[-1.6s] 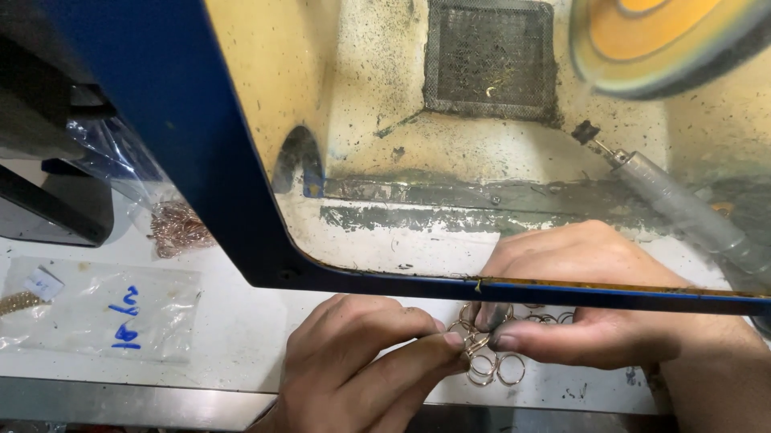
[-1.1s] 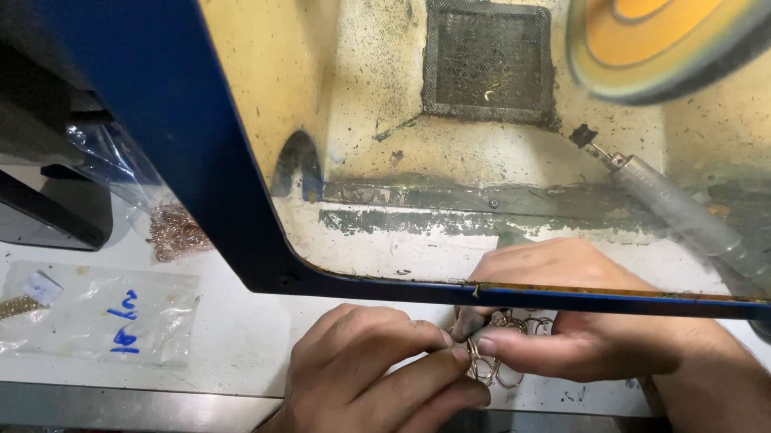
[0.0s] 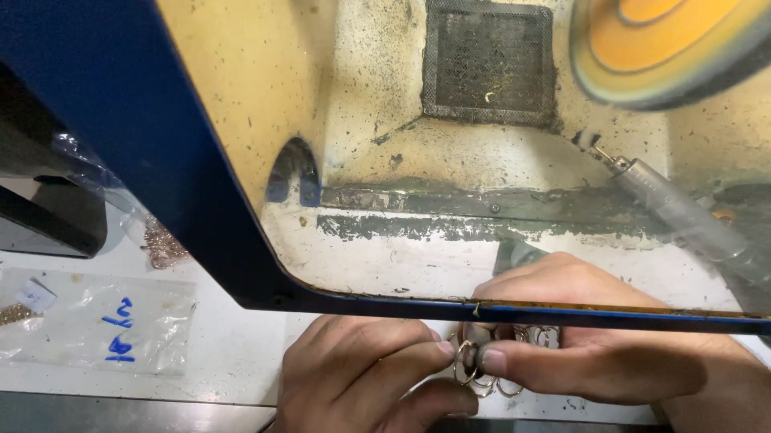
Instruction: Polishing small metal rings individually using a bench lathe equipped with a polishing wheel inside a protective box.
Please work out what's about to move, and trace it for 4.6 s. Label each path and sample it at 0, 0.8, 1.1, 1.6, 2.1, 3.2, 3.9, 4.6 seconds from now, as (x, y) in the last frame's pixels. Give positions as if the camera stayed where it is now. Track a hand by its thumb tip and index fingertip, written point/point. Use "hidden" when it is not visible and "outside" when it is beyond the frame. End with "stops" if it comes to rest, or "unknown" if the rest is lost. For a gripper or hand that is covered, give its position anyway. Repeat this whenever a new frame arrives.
small bunch of metal rings: (465, 360) (465, 347) (535, 172) (567, 119) (573, 122) (596, 147) (563, 120) (558, 130)
left hand: (476, 364)/(450, 351) (472, 372)/(467, 341) (533, 202)/(535, 208) (575, 131)/(574, 141) (579, 126)/(574, 139) (616, 168)/(609, 158) (573, 114)/(566, 145) (566, 139)/(554, 144)
right hand: (480, 361)/(512, 364) (478, 343)/(484, 342) (535, 189)/(519, 193) (561, 128)/(556, 175) (561, 138)/(546, 160) (576, 150)/(553, 179) (571, 128)/(535, 145) (560, 149)/(552, 143)

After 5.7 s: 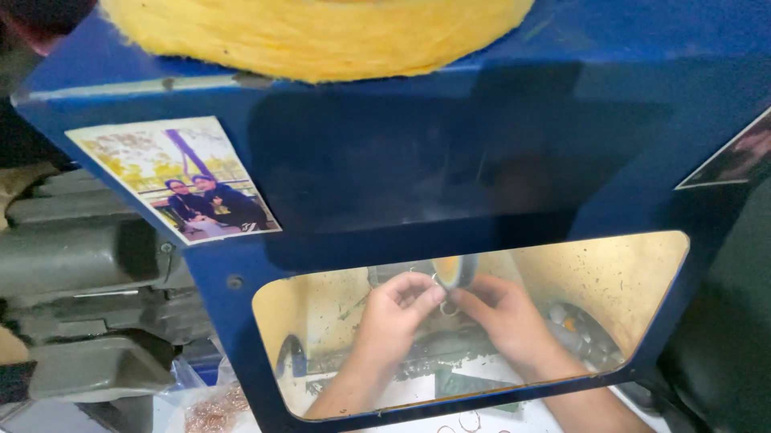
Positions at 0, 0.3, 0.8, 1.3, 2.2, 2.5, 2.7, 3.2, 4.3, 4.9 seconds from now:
left hand: (446, 290)/(445, 292) (444, 304)/(443, 308) (438, 286)/(443, 296) (440, 316)/(440, 327) (439, 291)/(444, 292) (436, 287)/(442, 287) (437, 288)/(443, 288) (451, 313)/(449, 310) (441, 293)/(448, 299) (442, 294)/(451, 305)
right hand: (449, 290)/(444, 305) (448, 309)/(445, 303) (449, 291)/(437, 293) (454, 315)/(452, 309) (454, 294)/(440, 296) (453, 290)/(439, 294) (452, 289)/(438, 301) (458, 299)/(445, 311) (461, 294)/(445, 304) (457, 312)/(456, 303)

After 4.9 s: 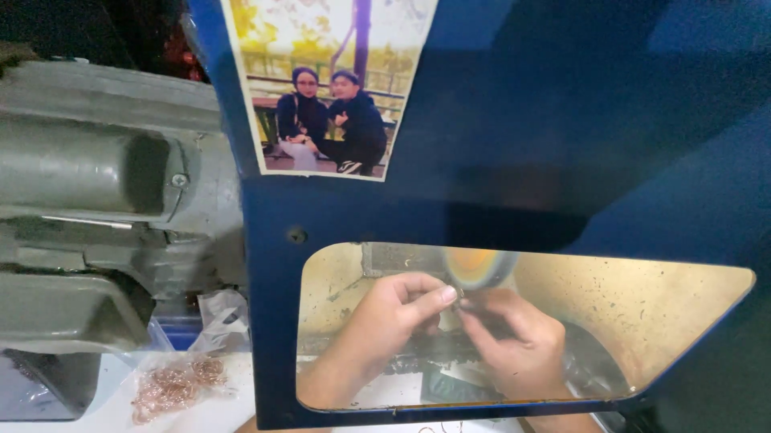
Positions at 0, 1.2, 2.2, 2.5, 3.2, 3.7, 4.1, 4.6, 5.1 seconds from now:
small bunch of metal rings: (459, 295) (458, 299) (457, 288) (454, 284) (453, 296) (446, 281) (452, 291) (452, 295) (448, 286)
left hand: (455, 290)/(460, 304) (453, 302)/(452, 303) (458, 294)/(458, 301) (450, 290)/(451, 302) (451, 305)/(449, 305) (448, 288)/(449, 295) stops
right hand: (462, 312)/(464, 303) (463, 320)/(465, 308) (465, 294)/(450, 298) (461, 293)/(448, 291) (461, 304)/(456, 296) (459, 288)/(445, 287) (458, 299)/(449, 299) (461, 305)/(459, 294) (456, 293)/(447, 290)

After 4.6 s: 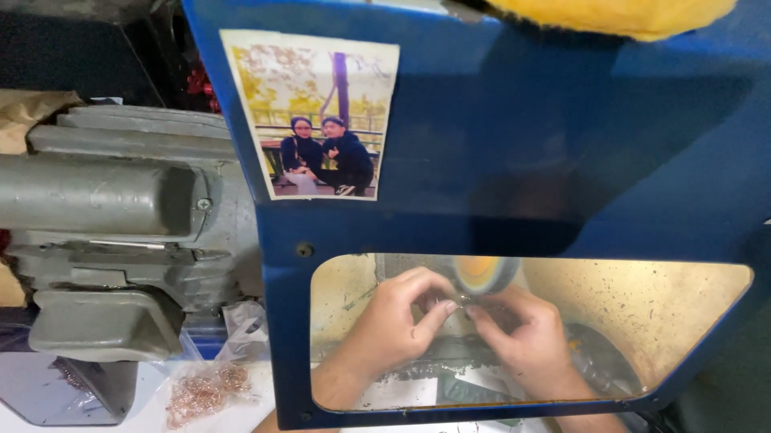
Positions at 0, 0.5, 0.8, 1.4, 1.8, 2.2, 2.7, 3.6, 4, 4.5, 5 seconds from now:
small bunch of metal rings: (461, 301) (457, 292) (461, 299) (459, 298) (459, 293) (459, 294) (461, 312) (460, 299) (458, 298) (467, 302) (472, 323)
left hand: (453, 304)/(455, 300) (455, 297)/(454, 298) (456, 297)/(457, 303) (455, 299)/(453, 305) (458, 299)/(459, 306) (462, 300)/(462, 307) (458, 306)/(457, 312) (460, 296)/(476, 302) (459, 294)/(473, 304) (468, 301)/(473, 313) (466, 318)/(467, 330)
right hand: (471, 310)/(470, 299) (466, 298)/(457, 296) (467, 306)/(456, 304) (468, 308)/(464, 300) (467, 302)/(458, 300) (470, 299)/(460, 297) (464, 326)/(463, 322) (464, 302)/(459, 306) (463, 303)/(463, 305) (466, 316)/(468, 318) (476, 334)/(472, 333)

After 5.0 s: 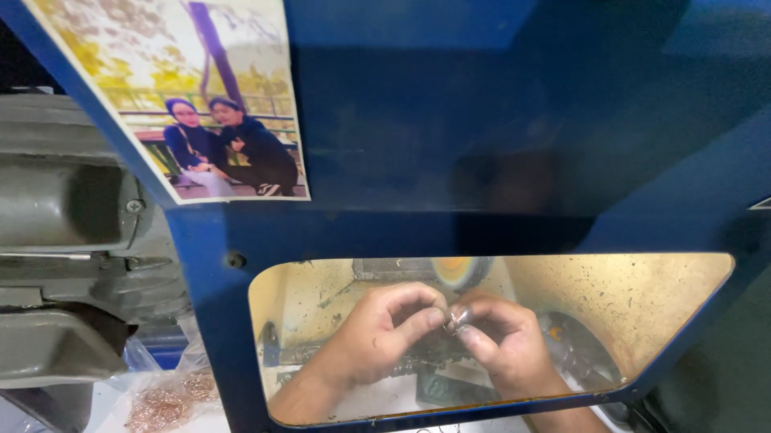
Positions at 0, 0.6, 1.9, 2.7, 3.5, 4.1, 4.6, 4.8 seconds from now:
small bunch of metal rings: (454, 318) (451, 318) (458, 320) (455, 317) (455, 316) (449, 313) (425, 308) (408, 331)
left hand: (446, 314)/(449, 325) (455, 334)/(454, 305) (454, 339)/(455, 309) (455, 335)/(453, 304) (453, 333)/(453, 306) (452, 334)/(449, 304) (427, 326)/(430, 299) (409, 344)/(416, 324)
right hand: (459, 328)/(454, 326) (456, 326)/(450, 322) (460, 329)/(453, 331) (462, 327)/(452, 322) (464, 321)/(452, 315) (464, 320)/(450, 313) (468, 412)/(468, 407) (473, 419)/(488, 421)

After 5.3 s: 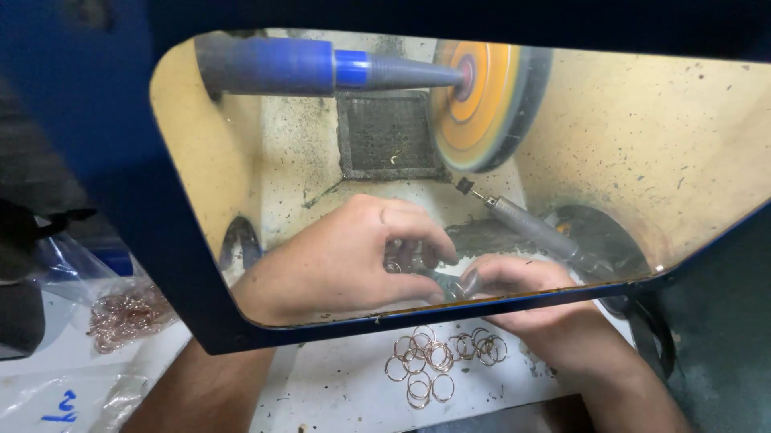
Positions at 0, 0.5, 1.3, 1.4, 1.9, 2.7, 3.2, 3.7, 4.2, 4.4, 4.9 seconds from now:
small bunch of metal rings: (407, 254) (472, 290) (471, 295) (470, 295) (470, 295) (426, 273) (404, 263) (412, 251) (420, 237) (423, 232) (448, 186)
left hand: (446, 293)/(451, 267) (474, 303)/(468, 276) (461, 308)/(468, 289) (460, 314)/(467, 287) (449, 322)/(472, 290) (385, 296)/(375, 286) (381, 268)/(383, 266) (391, 266)/(385, 267) (403, 269)/(407, 263) (419, 239)/(419, 236) (447, 184)/(446, 182)
right hand: (463, 305)/(466, 308) (487, 306)/(478, 300) (483, 321)/(464, 317) (480, 326)/(473, 325) (474, 326)/(482, 321) (450, 328)/(457, 326) (457, 282)/(448, 255) (436, 236)/(433, 222) (435, 242)/(429, 227) (434, 237)/(433, 229) (454, 189)/(438, 184)

